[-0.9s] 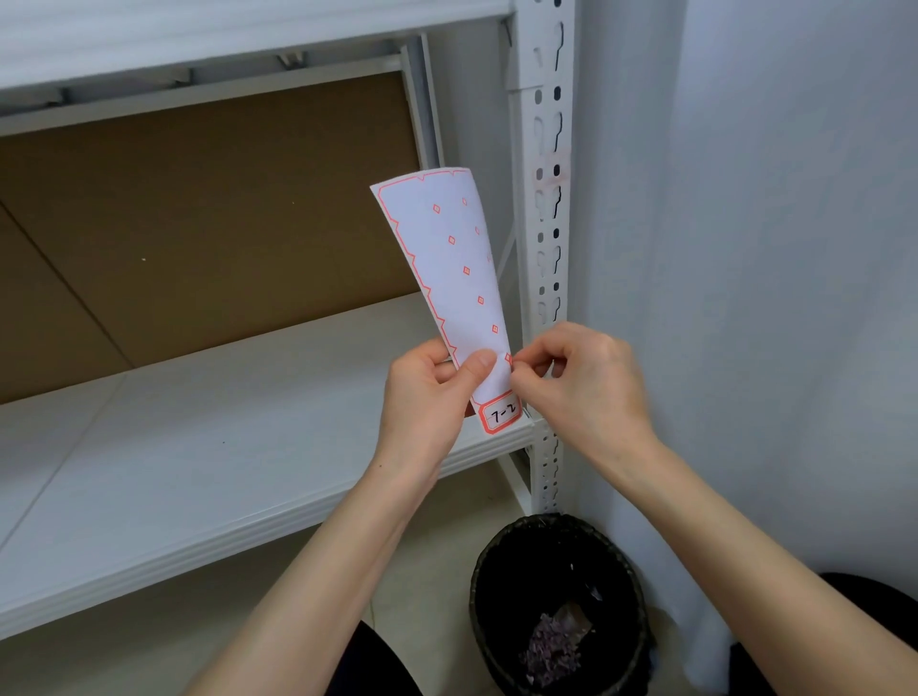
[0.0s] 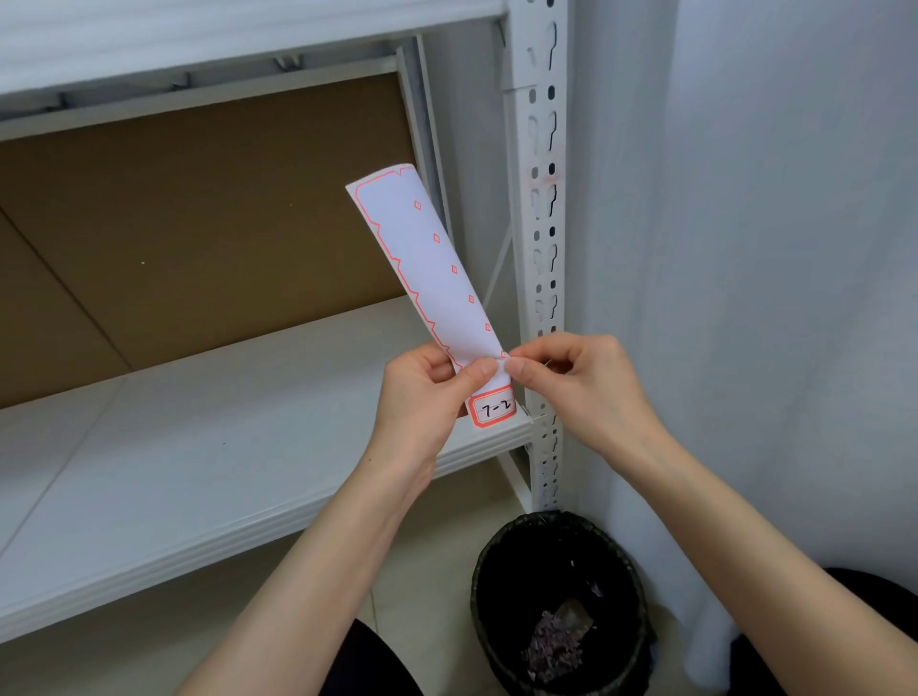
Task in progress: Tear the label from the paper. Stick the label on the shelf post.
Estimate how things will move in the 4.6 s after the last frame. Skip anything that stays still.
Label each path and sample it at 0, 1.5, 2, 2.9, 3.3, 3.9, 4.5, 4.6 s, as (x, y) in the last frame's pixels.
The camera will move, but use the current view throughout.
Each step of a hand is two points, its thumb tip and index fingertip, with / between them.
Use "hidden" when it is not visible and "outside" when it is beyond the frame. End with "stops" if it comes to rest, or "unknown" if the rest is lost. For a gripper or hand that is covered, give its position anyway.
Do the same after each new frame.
white label sheet with red-bordered stickers: (438, 280) (443, 344) (436, 385) (478, 363) stops
red-bordered 6-6 label: hidden (506, 331) (498, 343) (610, 217) (596, 197) (569, 164) (548, 166) (548, 166)
left hand: (496, 358)/(494, 341) (415, 341)/(408, 321) (411, 391)/(390, 367) (609, 236)/(621, 222) (581, 196)/(591, 189) (522, 163)/(497, 132) (542, 160)/(519, 142) (537, 159)/(515, 141)
right hand: (507, 358)/(501, 366) (520, 327)/(517, 333) (512, 339)/(505, 339) (618, 233)/(599, 224) (629, 186)/(631, 191) (584, 152)/(582, 159) (567, 153)/(563, 159) (567, 153)/(561, 161)

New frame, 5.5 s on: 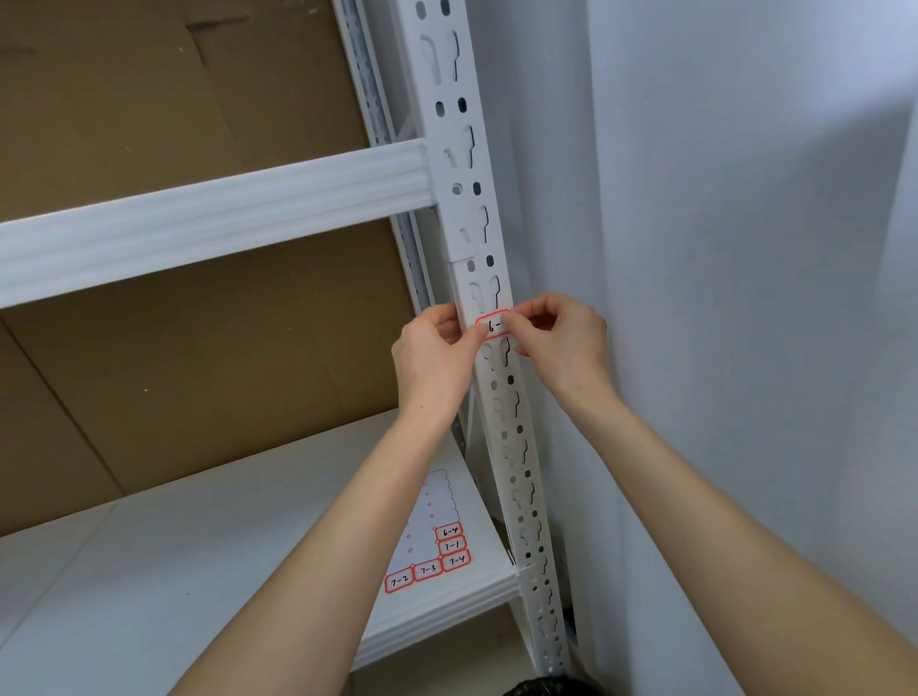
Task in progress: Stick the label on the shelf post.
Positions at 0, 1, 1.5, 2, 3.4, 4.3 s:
right hand: (509, 312)/(510, 316) (495, 307)/(485, 308) (497, 309)/(486, 308) (497, 328)/(490, 304) (499, 308)/(489, 307) (495, 310)/(490, 308)

